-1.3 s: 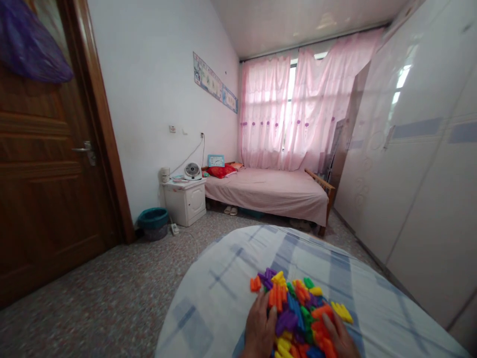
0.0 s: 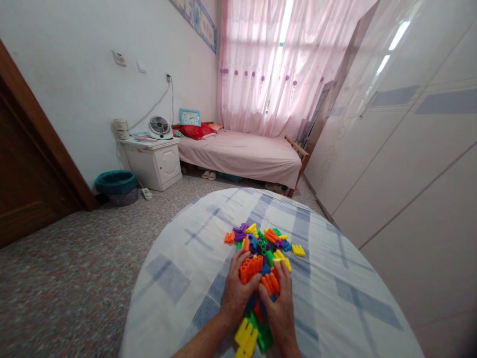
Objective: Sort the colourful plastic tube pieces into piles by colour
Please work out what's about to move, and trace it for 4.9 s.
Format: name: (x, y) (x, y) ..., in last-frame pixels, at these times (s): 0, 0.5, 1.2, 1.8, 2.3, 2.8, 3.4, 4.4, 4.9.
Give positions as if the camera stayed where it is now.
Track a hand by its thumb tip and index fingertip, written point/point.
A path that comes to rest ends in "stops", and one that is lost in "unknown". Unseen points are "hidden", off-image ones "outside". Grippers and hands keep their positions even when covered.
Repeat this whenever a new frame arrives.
left hand: (256, 273)/(251, 254) (243, 227)/(244, 222) (256, 218)/(259, 222) (261, 325)/(272, 292) (256, 305)/(261, 269) (225, 235)/(226, 231) (223, 227)/(231, 228) outside unknown
right hand: (264, 281)/(275, 263) (291, 247)/(293, 238) (286, 227)/(279, 223) (269, 303)/(267, 271) (255, 299)/(260, 267) (301, 277)/(299, 265) (267, 213)/(271, 209) (315, 319)/(316, 301) (312, 322)/(311, 306)

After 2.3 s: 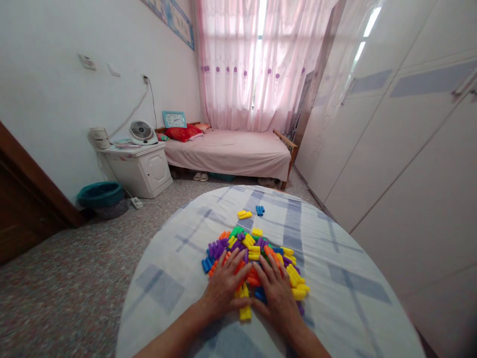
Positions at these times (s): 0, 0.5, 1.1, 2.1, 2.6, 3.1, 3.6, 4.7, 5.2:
yellow tube piece: hidden hidden hidden (287, 283) (287, 283) (287, 283) (287, 283) (329, 277) (315, 258)
left hand: (251, 304)/(254, 267) (216, 237)/(217, 233) (213, 229)/(222, 229) outside unknown
right hand: (250, 297)/(252, 265) (295, 268)/(292, 257) (258, 209)/(262, 204) (310, 307)/(311, 290) (307, 312)/(305, 295) (297, 319)/(293, 302) (296, 302)/(299, 280) (327, 281)/(339, 269) (313, 262)/(317, 252)

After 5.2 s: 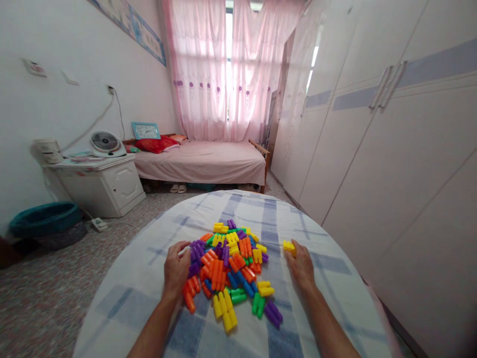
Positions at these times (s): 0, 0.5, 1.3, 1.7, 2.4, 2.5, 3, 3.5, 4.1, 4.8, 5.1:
yellow tube piece: (257, 256) (257, 257) (293, 243) stops
yellow tube piece: hidden hidden (262, 247) (262, 247) (265, 246) (269, 245) (276, 237) (277, 236) hidden hidden hidden
yellow tube piece: hidden hidden hidden hidden (259, 235) (259, 235) (259, 235) (253, 234) (259, 231) (270, 233) (270, 233)
right hand: (288, 250)/(291, 241) (260, 258)/(261, 247) (291, 244)/(294, 239) (273, 254)/(263, 247) (267, 253)/(262, 248) (271, 251)/(266, 246) (276, 251)/(272, 244) (255, 236)/(249, 232) (261, 234)/(260, 231) (278, 247)/(277, 243) (266, 249)/(263, 246)

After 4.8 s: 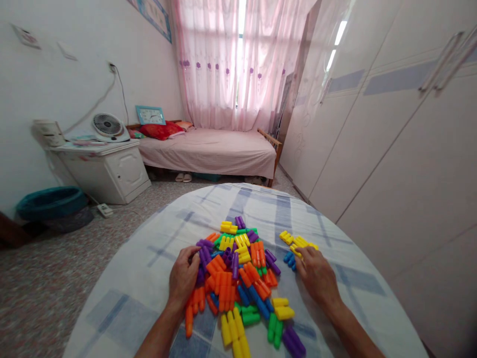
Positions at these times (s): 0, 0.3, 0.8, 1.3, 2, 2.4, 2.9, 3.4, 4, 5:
yellow tube piece: (242, 241) (242, 241) (240, 240) (260, 233) (295, 239) (295, 239) hidden hidden hidden hidden
yellow tube piece: (229, 228) (229, 228) (229, 228) (229, 228) (229, 228) (224, 227) (291, 225) (294, 228) (298, 233) (298, 233)
yellow tube piece: (227, 244) (227, 244) (227, 244) (227, 244) (227, 244) (227, 244) (227, 244) (227, 244) (236, 234) (302, 243)
right hand: (297, 256)/(294, 250) (283, 258)/(278, 253) (237, 244)/(237, 237) (260, 236)/(256, 228) (243, 229)/(239, 219) (222, 228)/(225, 224) (292, 224)/(291, 219) (272, 229)/(269, 225) (246, 235)/(243, 234) (249, 264)/(241, 251)

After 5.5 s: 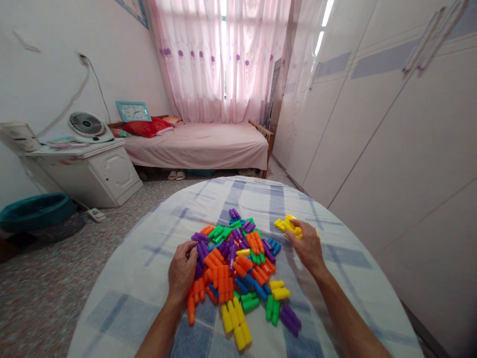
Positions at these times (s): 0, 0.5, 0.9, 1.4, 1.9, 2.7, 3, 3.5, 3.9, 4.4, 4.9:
yellow tube piece: (279, 289) (279, 289) (282, 286) (307, 227) (305, 229) hidden hidden hidden hidden hidden hidden
yellow tube piece: (243, 253) (243, 253) (243, 253) (243, 253) (243, 253) (272, 231) (314, 223) (320, 239) hidden hidden hidden
left hand: (195, 248)/(198, 244) (195, 249)/(199, 244) (195, 248)/(198, 244) (195, 249)/(198, 244) (195, 249)/(198, 244) (195, 249)/(198, 245) (195, 249)/(198, 244) (194, 248)/(198, 244) (189, 247)/(193, 239) (216, 252)/(221, 242) (216, 254)/(214, 247)
right hand: (287, 230)/(289, 223) (289, 246)/(287, 240) (282, 295)/(275, 285) (304, 226)/(302, 222) (252, 256)/(244, 248) (279, 234)/(278, 230) (318, 223)/(317, 221) (327, 232)/(324, 227) (302, 248)/(299, 240) (291, 250)/(286, 242) (290, 250)/(284, 242)

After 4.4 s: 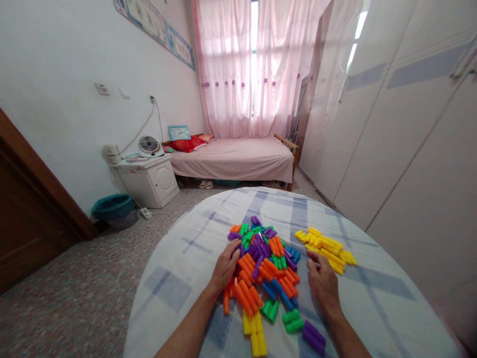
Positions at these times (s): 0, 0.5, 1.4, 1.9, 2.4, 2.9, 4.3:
purple tube piece: hidden (233, 253) (208, 248) (198, 250) stops
purple tube piece: (234, 237) (234, 237) (234, 237) (237, 238) (206, 237) (209, 235) (209, 235)
purple tube piece: hidden hidden (222, 273) (222, 273) (222, 273) (222, 272) (198, 236)
left hand: (238, 250)/(242, 242) (238, 252)/(236, 247) (209, 241)/(211, 237) (235, 243)/(241, 235) (209, 238)/(208, 236) (223, 277)/(225, 268) (261, 254)/(261, 244)

